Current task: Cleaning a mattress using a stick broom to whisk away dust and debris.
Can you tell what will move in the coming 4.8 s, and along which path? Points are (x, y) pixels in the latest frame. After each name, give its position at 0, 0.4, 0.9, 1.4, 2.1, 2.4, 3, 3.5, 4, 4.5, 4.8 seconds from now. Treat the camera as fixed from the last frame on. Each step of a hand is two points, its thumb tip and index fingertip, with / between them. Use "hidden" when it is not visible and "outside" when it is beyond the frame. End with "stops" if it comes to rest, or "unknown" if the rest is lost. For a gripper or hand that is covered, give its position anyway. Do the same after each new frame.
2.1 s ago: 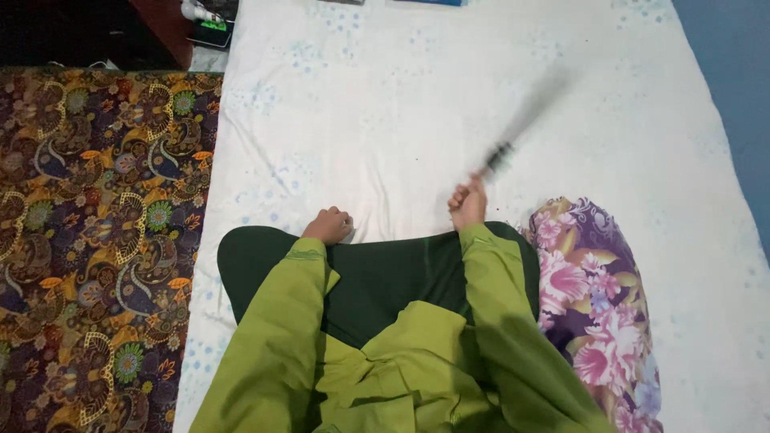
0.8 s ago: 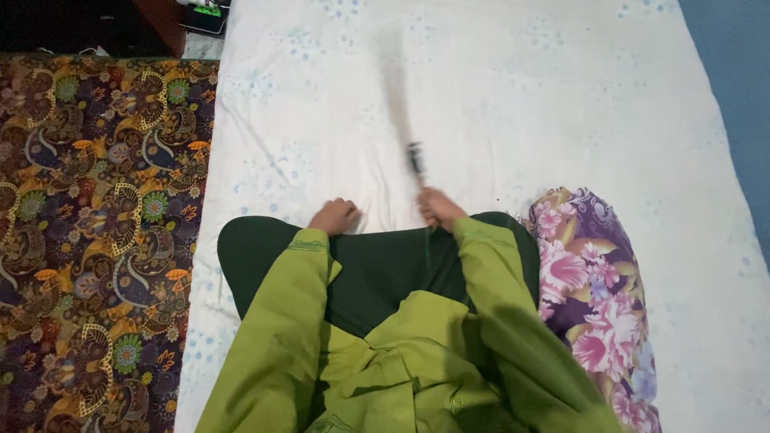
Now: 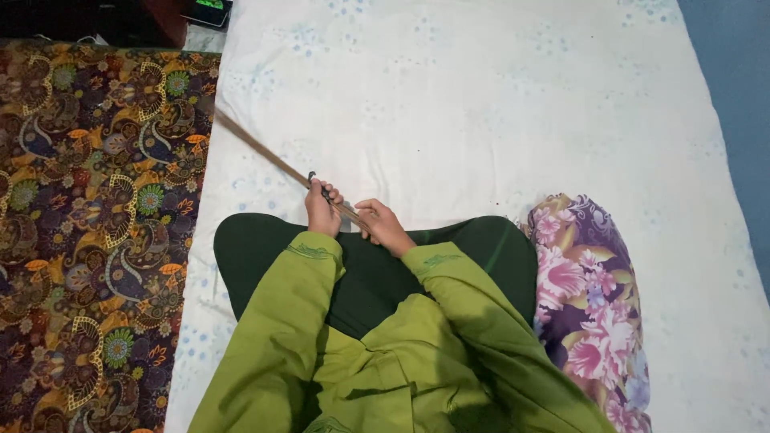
stick broom with black binding: (289, 171) (276, 172) (299, 161) (403, 145) (397, 155) (395, 153) (392, 154) (400, 149) (404, 146) (407, 151) (415, 150)
left hand: (313, 179)/(324, 185) (305, 180)/(310, 183) (332, 182)/(337, 186) (391, 198)/(399, 205) (389, 203)/(396, 208) (386, 202)/(393, 205) (385, 200)/(391, 204) (390, 198)/(395, 201) (393, 195)/(397, 198) (394, 197)/(400, 202) (400, 199)/(406, 203)
right hand: (359, 214)/(354, 209) (355, 212)/(353, 210) (360, 210)/(357, 205) (390, 183)/(388, 186) (394, 194)/(394, 198) (390, 193)/(392, 197) (391, 191)/(396, 194) (395, 188)/(402, 192) (395, 185)/(405, 190) (400, 188)/(409, 188) (403, 189)/(413, 190)

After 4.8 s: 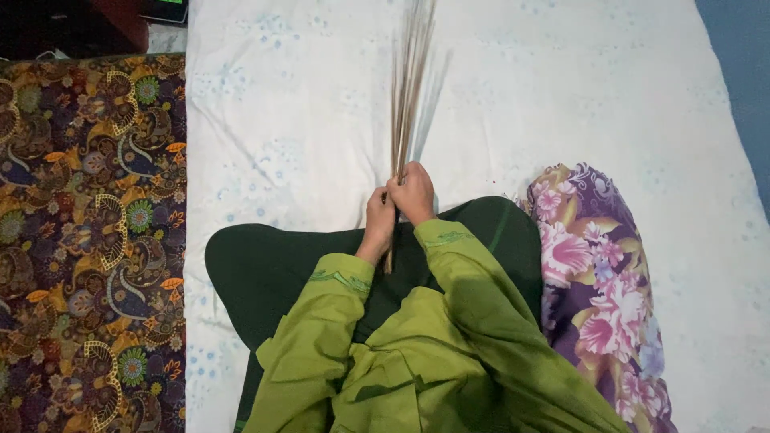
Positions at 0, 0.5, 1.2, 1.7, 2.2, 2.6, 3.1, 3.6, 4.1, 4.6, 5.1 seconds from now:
stick broom with black binding: (401, 135) (391, 137) (383, 136) (383, 138) (431, 147) (392, 142) (375, 144) (381, 147) (413, 131) (496, 140) (429, 137)
left hand: (392, 188)/(398, 191) (390, 187)/(395, 192) (373, 181)/(382, 186) (379, 183)/(388, 184) (377, 191)/(381, 191) (359, 193)/(367, 191) (369, 195)/(379, 193) (391, 199)/(403, 208) (400, 208)/(404, 219) (413, 218)/(417, 221) (415, 230)/(416, 230)
right hand: (394, 177)/(404, 177) (390, 178)/(389, 182) (388, 177)/(374, 174) (385, 178)/(378, 183) (422, 180)/(428, 168) (400, 181)/(395, 171) (392, 184)/(386, 176) (386, 181)/(381, 178) (389, 182)/(414, 152) (457, 172)/(472, 167) (420, 189)/(422, 173)

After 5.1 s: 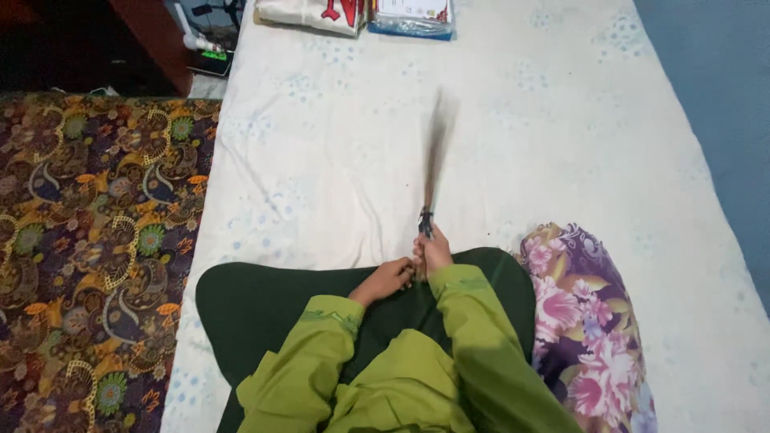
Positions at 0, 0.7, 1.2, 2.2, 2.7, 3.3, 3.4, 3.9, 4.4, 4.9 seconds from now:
stick broom with black binding: (431, 184) (415, 182) (373, 185) (375, 162) (415, 155) (318, 166) (316, 166) (497, 188) (344, 170) (361, 152)
left hand: (413, 269)/(414, 269) (414, 272)/(417, 269) (335, 219)/(326, 202) (319, 240)/(309, 211) (321, 242)/(313, 214) (314, 242)/(310, 213) (317, 243)/(314, 217) (318, 246)/(317, 227) (316, 238)/(310, 217) (321, 231)/(319, 219)
right hand: (420, 230)/(422, 216) (414, 230)/(416, 214) (386, 248)/(390, 217) (398, 226)/(396, 218) (401, 216)/(399, 217) (353, 232)/(353, 227) (353, 232)/(355, 227) (438, 227)/(438, 231) (376, 223)/(374, 220) (382, 210)/(379, 210)

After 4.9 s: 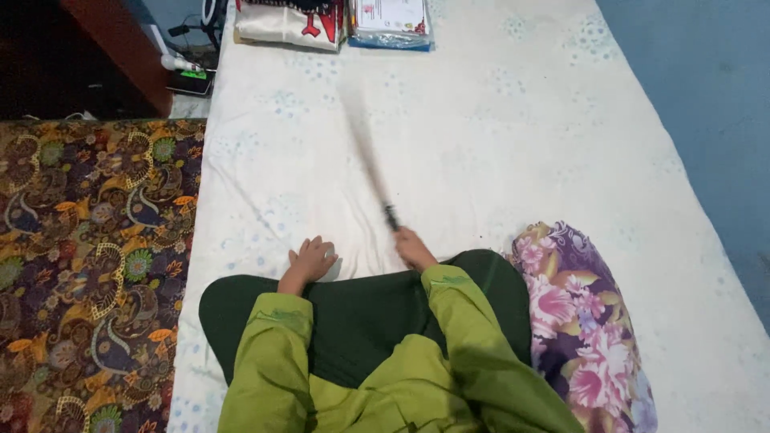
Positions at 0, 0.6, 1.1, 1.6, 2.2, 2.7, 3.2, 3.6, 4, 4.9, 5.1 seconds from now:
stick broom with black binding: (374, 176) (526, 179) (346, 200) (433, 168) (431, 159) (438, 154) (354, 180) (352, 190) (435, 174) (428, 159) (501, 175)
right hand: (399, 233)/(396, 233) (488, 211)/(484, 213) (414, 236)/(413, 242) (434, 216)/(434, 220) (425, 213)/(423, 218) (427, 217)/(424, 213) (404, 235)/(398, 235) (406, 237)/(400, 237) (430, 218)/(429, 218) (431, 226)/(425, 217) (465, 219)/(461, 219)

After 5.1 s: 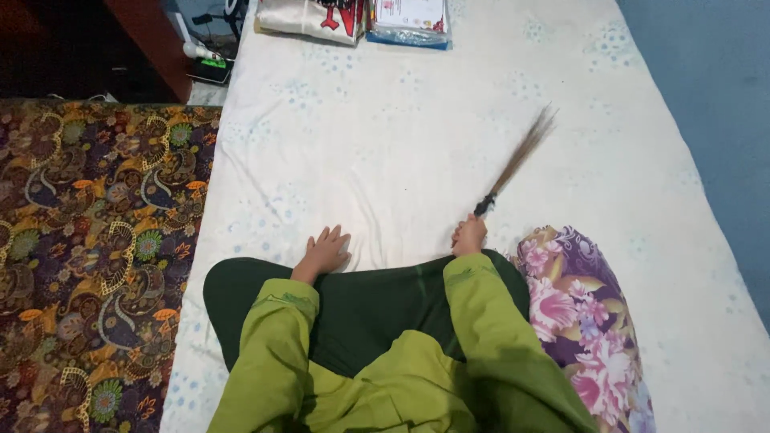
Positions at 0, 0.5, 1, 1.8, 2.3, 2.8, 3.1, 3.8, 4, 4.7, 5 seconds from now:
stick broom with black binding: (507, 176) (324, 203) (419, 162) (479, 176) (375, 177) (324, 211) (328, 202) (415, 155) (447, 155) (416, 159) (333, 199)
right hand: (468, 217)/(464, 217) (394, 243)/(392, 246) (429, 220)/(424, 220) (461, 218)/(457, 223) (420, 229)/(416, 232) (400, 244)/(392, 248) (398, 238)/(391, 240) (433, 214)/(430, 218) (446, 211)/(443, 211) (426, 219)/(427, 217) (398, 239)/(397, 233)

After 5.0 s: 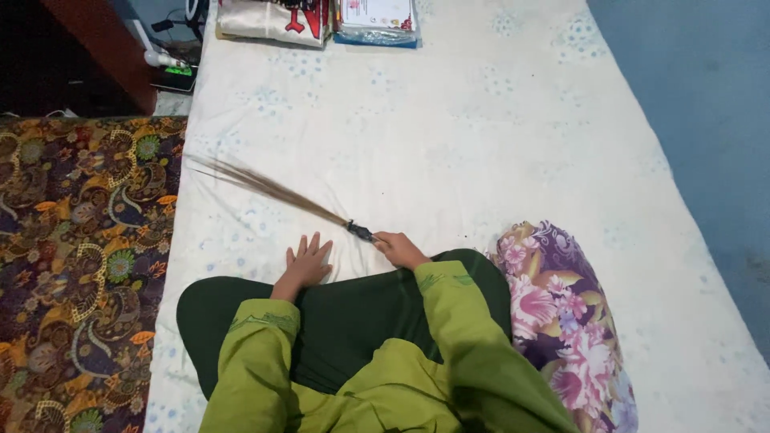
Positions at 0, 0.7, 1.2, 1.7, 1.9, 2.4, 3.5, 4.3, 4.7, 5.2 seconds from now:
stick broom with black binding: (308, 206) (430, 159) (482, 166) (528, 193) (409, 161) (451, 166) (366, 177) (431, 152) (317, 210) (446, 130)
left hand: (331, 267)/(331, 241) (333, 266)/(331, 241) (330, 267)/(328, 242) (329, 269)/(328, 244) (331, 271)/(328, 244) (331, 273)/(328, 245) (334, 261)/(329, 258) (340, 262)/(334, 259) (337, 264)/(331, 260) (339, 261)/(337, 249)
right hand: (377, 241)/(376, 235) (423, 214)/(418, 217) (453, 212)/(450, 210) (471, 217)/(468, 216) (423, 217)/(418, 219) (429, 216)/(425, 212) (420, 223)/(419, 221) (436, 207)/(440, 213) (397, 229)/(402, 229) (453, 194)/(450, 202)

